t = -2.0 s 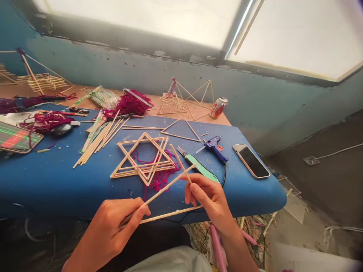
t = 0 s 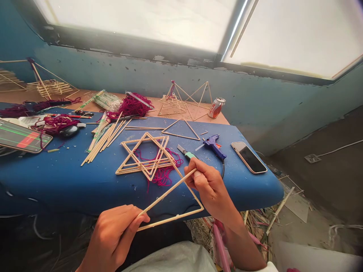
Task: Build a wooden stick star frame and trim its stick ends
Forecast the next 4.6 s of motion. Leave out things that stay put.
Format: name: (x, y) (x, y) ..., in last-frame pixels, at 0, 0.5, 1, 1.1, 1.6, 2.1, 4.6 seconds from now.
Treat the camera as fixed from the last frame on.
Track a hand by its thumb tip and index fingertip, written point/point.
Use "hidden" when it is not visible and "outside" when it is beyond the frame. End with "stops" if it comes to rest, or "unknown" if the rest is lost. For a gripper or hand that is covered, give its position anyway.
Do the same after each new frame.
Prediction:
wooden stick triangle: (173, 200) (171, 219) (163, 214) (166, 211) (167, 209) (157, 213) (142, 219)
left hand: (139, 214)/(147, 225) (132, 221)/(127, 250) (129, 219)/(121, 247) (132, 218)/(129, 242) (132, 222)/(133, 246) (127, 226)/(114, 257) (100, 232)/(81, 266)
right hand: (191, 173)/(193, 184) (191, 179)/(194, 186) (191, 179)/(201, 185) (190, 174)/(198, 184) (186, 175)/(190, 182) (187, 181)/(195, 183) (191, 186)/(202, 190)

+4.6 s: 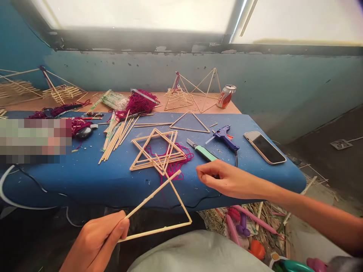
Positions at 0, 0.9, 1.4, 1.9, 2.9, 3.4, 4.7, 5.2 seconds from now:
wooden stick triangle: (158, 212) (168, 219) (165, 217) (125, 213) (159, 141) (158, 139) hidden (158, 134)
left hand: (121, 223)/(109, 251) (129, 225)/(127, 252) (130, 223)/(132, 246) (81, 224)/(87, 251) (139, 141)/(139, 137) (140, 142)/(140, 134) unknown
right hand: (203, 179)/(215, 183) (178, 176)/(179, 182) (184, 175)/(192, 187) (224, 162)/(230, 179) (177, 139)/(177, 133) (180, 135)/(178, 130) unknown

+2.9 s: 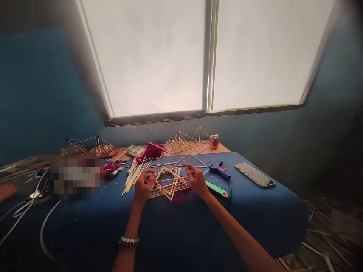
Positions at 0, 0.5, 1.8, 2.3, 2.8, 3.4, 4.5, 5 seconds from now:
wooden stick triangle: (169, 172) (170, 173) hidden (170, 170) (180, 169) (162, 205) (193, 223) (139, 248)

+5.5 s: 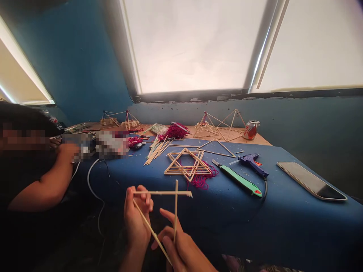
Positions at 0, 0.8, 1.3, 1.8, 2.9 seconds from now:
wooden stick triangle: (162, 215) (135, 152) hidden hidden (136, 151)
layered wooden stick star frame: (187, 163) (187, 163) (187, 163) (187, 163) (188, 140)
loose magenta yarn strand: (202, 178) (202, 178) (202, 178) (202, 178) (200, 163)
left hand: (134, 181)/(137, 191) (139, 126)/(140, 128) unknown
right hand: (160, 235)/(156, 210) (167, 229)/(165, 215) unknown

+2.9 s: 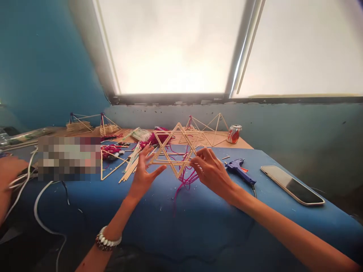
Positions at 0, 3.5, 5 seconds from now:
layered wooden stick star frame: (173, 150) (104, 226) (62, 252)
loose magenta yarn strand: (187, 177) outside outside
left hand: (165, 165)/(153, 149) (135, 205)/(142, 200) (137, 207)/(133, 194)
right hand: (192, 162)/(190, 166) (208, 269)/(199, 235) outside

